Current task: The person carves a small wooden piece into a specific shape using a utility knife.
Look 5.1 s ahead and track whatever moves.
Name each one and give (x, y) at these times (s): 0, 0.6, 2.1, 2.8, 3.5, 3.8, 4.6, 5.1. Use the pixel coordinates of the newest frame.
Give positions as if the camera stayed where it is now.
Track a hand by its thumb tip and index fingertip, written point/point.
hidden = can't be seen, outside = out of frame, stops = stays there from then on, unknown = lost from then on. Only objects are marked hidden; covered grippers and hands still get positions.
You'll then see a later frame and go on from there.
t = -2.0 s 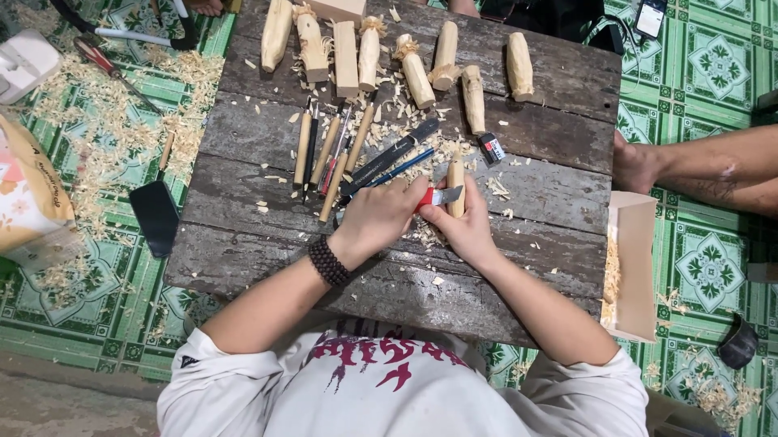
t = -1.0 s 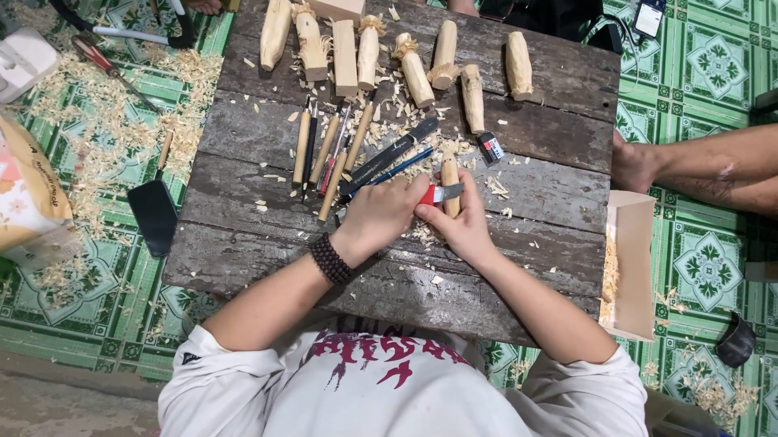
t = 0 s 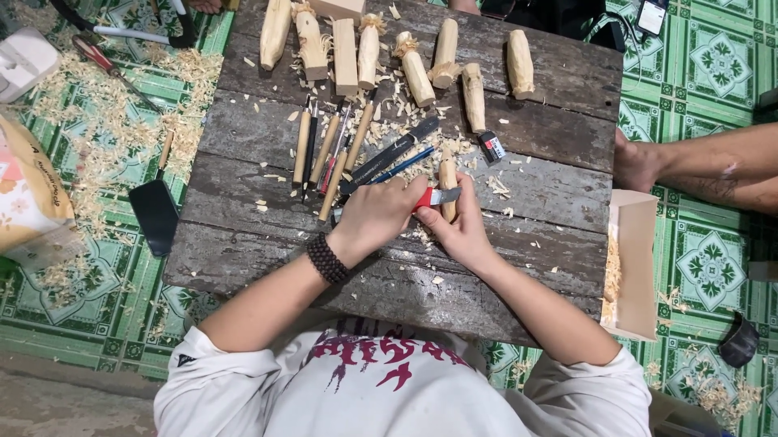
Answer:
red-handled utility knife: (430, 197) (430, 194) (432, 189) (432, 183) (432, 192) (433, 181) stops

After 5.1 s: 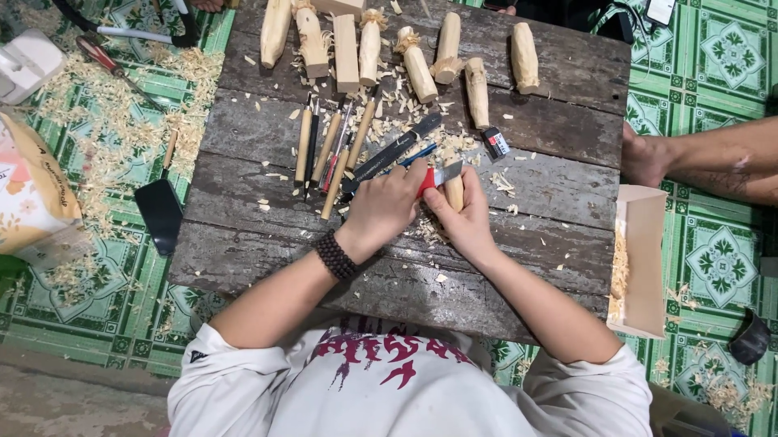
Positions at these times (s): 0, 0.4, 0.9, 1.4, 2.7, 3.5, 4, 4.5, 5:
red-handled utility knife: (433, 177) (436, 195) (437, 178) (439, 193) (436, 185) (437, 183) (441, 173) (435, 192) (438, 188)
left hand: (408, 188)/(414, 179) (409, 206)/(418, 189) (410, 183)/(416, 182) (410, 208)/(419, 192) (408, 191)/(414, 186) (409, 191)/(416, 183) (414, 178)/(420, 173) (409, 207)/(416, 188) (413, 198)/(415, 192)
right hand: (422, 191)/(440, 179) (420, 203)/(441, 172) (423, 190)/(437, 186) (418, 211)/(446, 175) (419, 197)/(440, 175) (420, 195)/(442, 181) (427, 186)/(444, 189) (419, 206)/(444, 177) (423, 196)/(441, 177)

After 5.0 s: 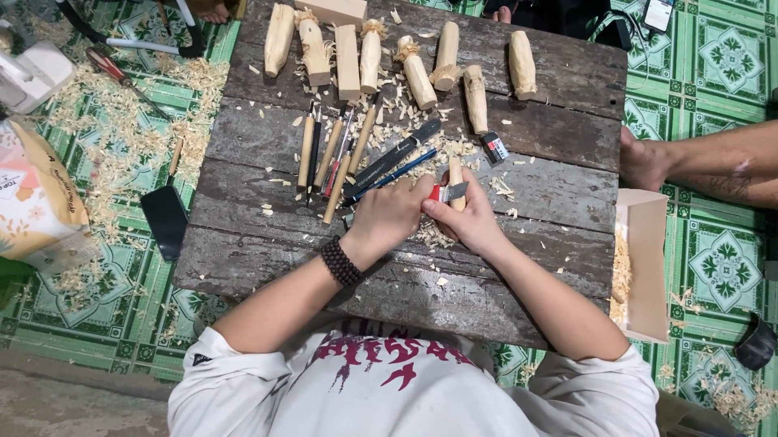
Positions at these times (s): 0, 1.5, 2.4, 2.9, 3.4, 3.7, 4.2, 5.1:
left hand: (414, 203)/(416, 197) (408, 205)/(418, 186) (406, 198)/(416, 186) (408, 207)/(415, 190) (408, 197)/(415, 180) (404, 203)/(413, 188) (411, 182)/(413, 185) (417, 190)/(421, 185)
right hand: (423, 201)/(441, 182) (427, 204)/(444, 179) (420, 207)/(432, 177) (416, 207)/(431, 177) (421, 197)/(438, 199) (419, 207)/(435, 178) (423, 196)/(435, 195) (422, 206)/(441, 189)

